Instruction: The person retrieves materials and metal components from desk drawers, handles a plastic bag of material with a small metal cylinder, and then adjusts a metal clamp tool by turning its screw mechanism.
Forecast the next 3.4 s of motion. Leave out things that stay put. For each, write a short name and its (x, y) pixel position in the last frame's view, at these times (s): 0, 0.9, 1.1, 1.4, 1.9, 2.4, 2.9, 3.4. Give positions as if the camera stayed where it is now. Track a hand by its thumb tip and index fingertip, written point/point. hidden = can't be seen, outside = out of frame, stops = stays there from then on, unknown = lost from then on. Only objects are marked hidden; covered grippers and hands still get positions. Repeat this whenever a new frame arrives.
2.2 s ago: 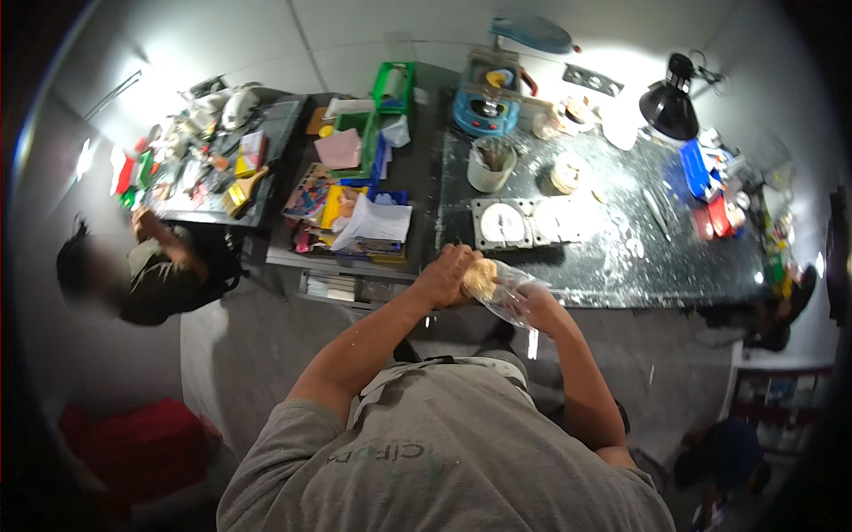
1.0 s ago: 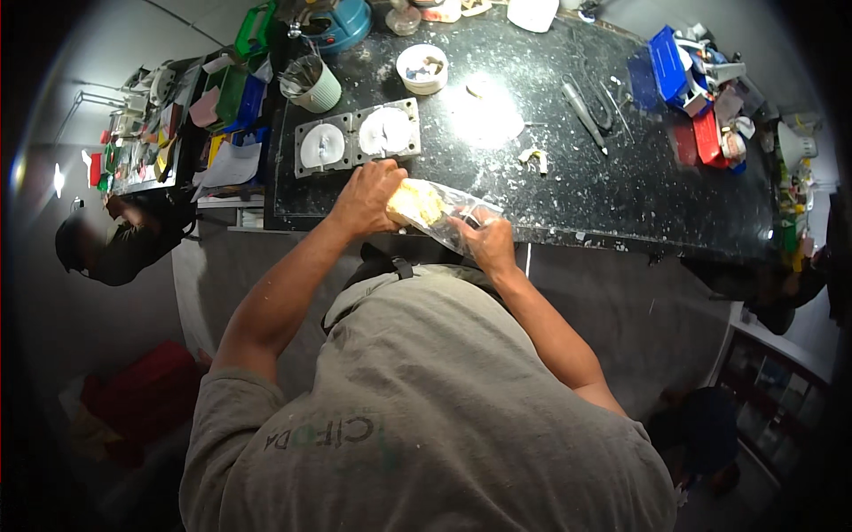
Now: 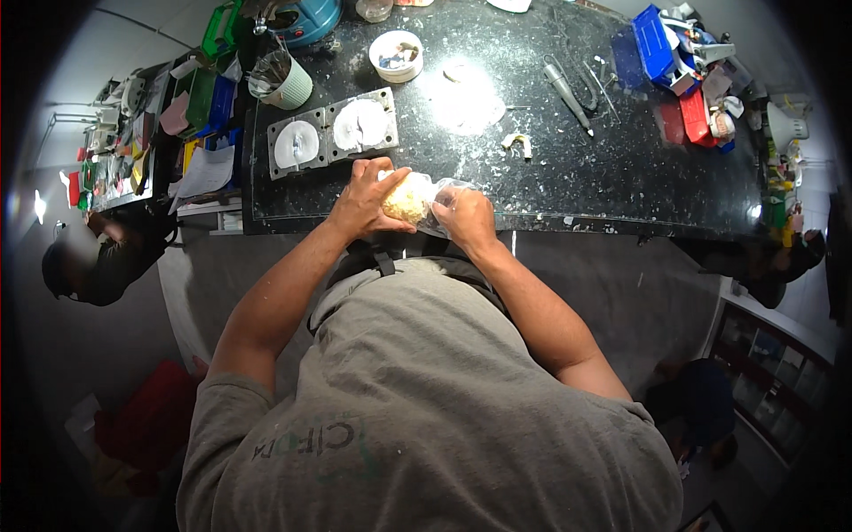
clear plastic bag of yellow granules: (415, 201) (407, 189) (421, 189) (397, 191) (398, 191) (393, 183) (393, 178) (430, 186)
small metal cylinder tube: hidden hidden (375, 186) (390, 181) (415, 173) (439, 166) (437, 162) (454, 177)
small metal cap: hidden (425, 194) (441, 194) (438, 191) (438, 192) (451, 187) (467, 181) (474, 166)
left hand: (411, 233)/(408, 171) (395, 218)/(371, 154) (399, 205)/(387, 156) (443, 238)/(458, 152) (444, 235)/(464, 154) (441, 225)/(459, 176) (444, 217)/(455, 169) (480, 188)/(468, 171)
right hand: (432, 206)/(439, 199) (453, 197)/(463, 206) (456, 197)/(459, 204) (447, 196)/(452, 197) (443, 197)/(450, 206) (454, 189)/(451, 191) (472, 184)/(468, 185) (487, 171)/(479, 168)

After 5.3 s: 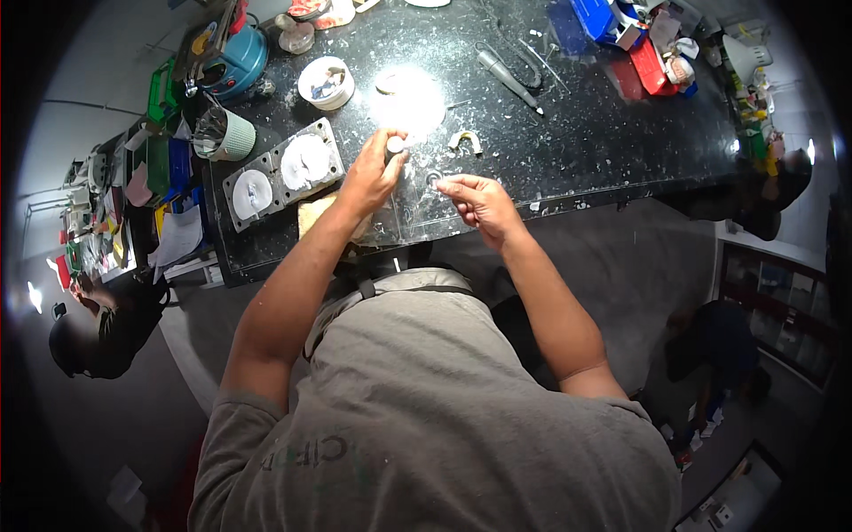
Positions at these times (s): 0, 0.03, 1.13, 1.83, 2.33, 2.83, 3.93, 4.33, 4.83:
clear plastic bag of yellow granules: (362, 222) (362, 222) (362, 222) (385, 215) (391, 220) (370, 226) (360, 225) (358, 223) (367, 222)
small metal cap: (434, 181) (436, 186) (437, 204) (442, 206) (419, 204) hidden hidden (386, 221) (390, 224)
left hand: (402, 155)/(399, 139) (402, 153)/(398, 137) (403, 251)/(411, 161) (402, 243)/(380, 161) (401, 244)/(395, 170) (383, 273)/(375, 181) (348, 247)/(344, 200) (350, 245)/(339, 197) (358, 248)/(349, 193)
right hand: (440, 184)/(436, 186) (441, 189)/(438, 191) (442, 208)/(440, 209) (443, 206)/(440, 206) (429, 209)/(427, 204) (390, 224)/(395, 215) (394, 232)/(392, 232) (393, 220)/(395, 222) (396, 221)/(397, 223)

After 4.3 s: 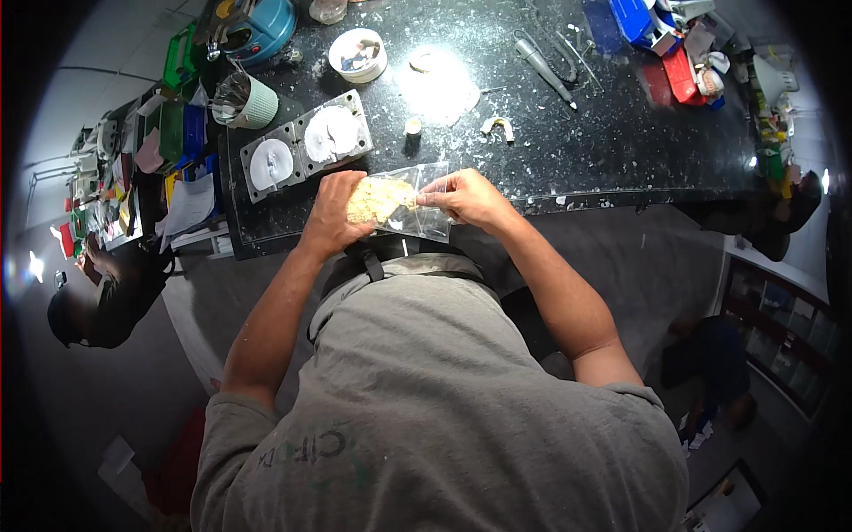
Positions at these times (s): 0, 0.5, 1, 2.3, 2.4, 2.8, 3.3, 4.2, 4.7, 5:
clear plastic bag of yellow granules: (389, 201) (397, 201) (401, 197) (407, 191) stops
small metal cap: (411, 201) (414, 205) (426, 194) (436, 133) (432, 131) (428, 127) (430, 128) (443, 131) (459, 182) (443, 186)
left hand: (370, 223)/(364, 173) (379, 226)/(374, 169) (408, 229)/(410, 168) (425, 144)/(418, 121) (427, 147)/(419, 125) (430, 153)/(420, 133) (434, 150)/(423, 138) (426, 140)/(419, 117) (420, 180)/(411, 122) (406, 221)/(403, 140)
right hand: (419, 201)/(420, 202) (422, 202)/(421, 204) (431, 198)/(430, 201) (448, 134)/(443, 138) (444, 132)/(438, 136) (439, 131)/(433, 131) (441, 141)/(441, 123) (454, 138)/(449, 141) (462, 182)/(461, 184) (448, 189)/(448, 187)

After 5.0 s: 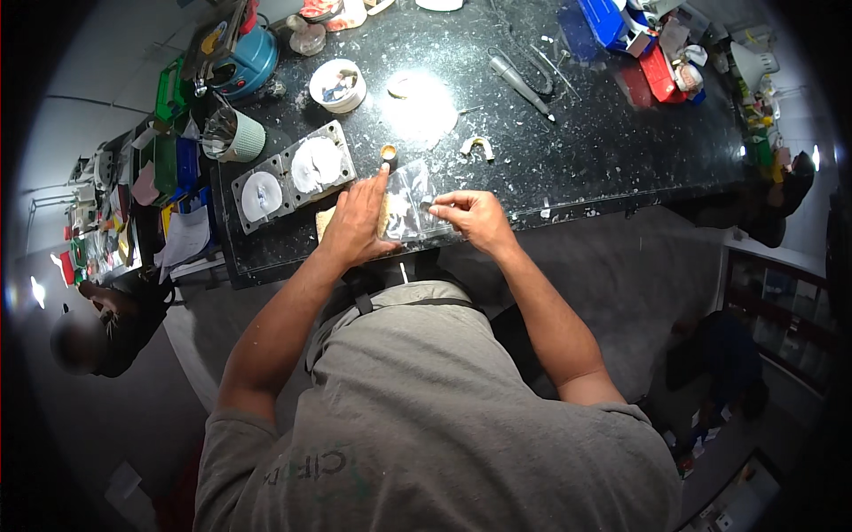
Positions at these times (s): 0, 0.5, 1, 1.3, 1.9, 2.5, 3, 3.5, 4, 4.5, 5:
clear plastic bag of yellow granules: (390, 210) (392, 215) (401, 230) (392, 233) (381, 231) (384, 227) (377, 221) (395, 224) (406, 212) (390, 220) (390, 220)
small metal cap: (427, 209) (430, 205) hidden hidden hidden hidden (422, 205) (416, 183) (421, 161) (433, 182) (425, 157)
left hand: (395, 245)/(386, 167) (397, 246)/(389, 173) (404, 256)/(412, 184) (391, 256)/(399, 181) (369, 248)/(374, 214) (366, 245)/(363, 208) (355, 240)/(347, 207) (341, 232)/(330, 198) (343, 211)/(324, 176) (377, 170)/(355, 135) (391, 174)/(367, 145)
right hand: (433, 212)/(433, 210) (441, 209)/(442, 206) (411, 230)/(408, 218) (404, 232)/(412, 223) (391, 234)/(397, 225) (405, 229)/(405, 229) (430, 207)/(430, 212) (417, 185)/(415, 191) (421, 169)/(419, 175) (441, 183)/(434, 185) (432, 161)/(427, 166)

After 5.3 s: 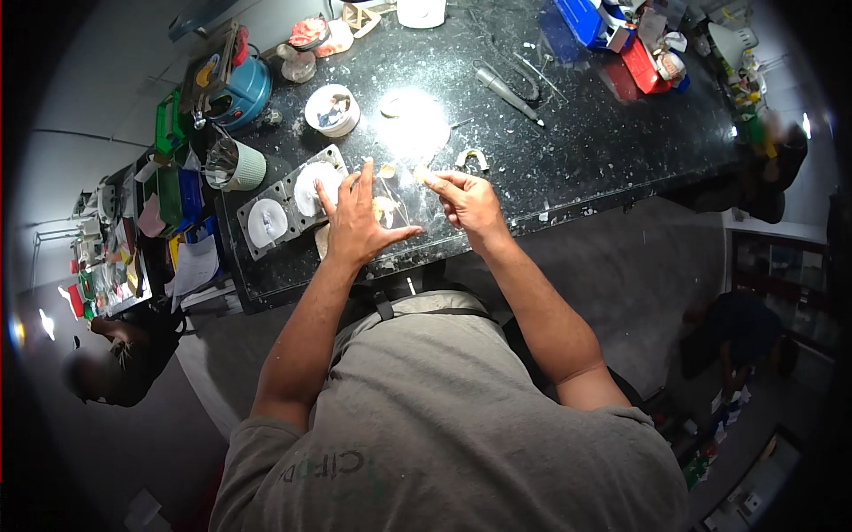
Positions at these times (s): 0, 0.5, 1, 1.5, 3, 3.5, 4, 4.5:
small metal cylinder tube: (387, 176) (387, 176) (386, 176) (398, 187) (404, 182) (407, 185) (386, 178) hidden
small metal cap: (421, 174) (432, 169) (419, 170) (399, 172) (408, 169) (408, 175) (446, 160) (421, 173)
left hand: (415, 225)/(367, 161) (413, 223)/(383, 175) (399, 180)/(386, 161) (408, 202)/(399, 176) (417, 197)/(399, 167) (414, 198)/(408, 169) (391, 186)/(385, 167) (410, 188)/(406, 174)
right hand: (429, 180)/(425, 183) (440, 175)/(434, 175) (423, 171)/(420, 181) (410, 178)/(408, 174) (423, 182)/(420, 160) (423, 191)/(421, 171) (453, 168)/(449, 166) (430, 182)/(426, 178)

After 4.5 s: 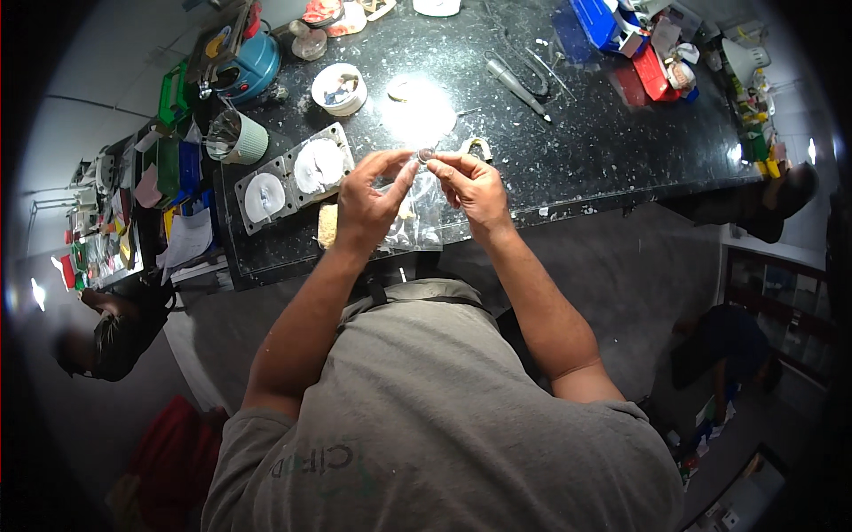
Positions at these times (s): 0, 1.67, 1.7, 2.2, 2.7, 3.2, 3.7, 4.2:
small metal cylinder tube: hidden (386, 161) (386, 161) (379, 157) (391, 173) (409, 180) (425, 187) (534, 168)
small metal cap: (425, 156) (435, 169) (438, 170) (443, 162) (403, 161) (424, 172) (438, 180) hidden
left hand: (413, 170)/(410, 156) (392, 164)/(388, 151) (392, 164)/(387, 149) (384, 162)/(378, 146) (401, 180)/(395, 151) (426, 190)/(423, 159) (441, 197)/(431, 174) (405, 215)/(400, 176)
right hand: (433, 165)/(429, 161) (446, 167)/(448, 172) (448, 167)/(451, 173) (451, 160)/(442, 149) (407, 174)/(403, 151) (429, 164)/(407, 174) (442, 177)/(419, 183) (545, 160)/(535, 157)

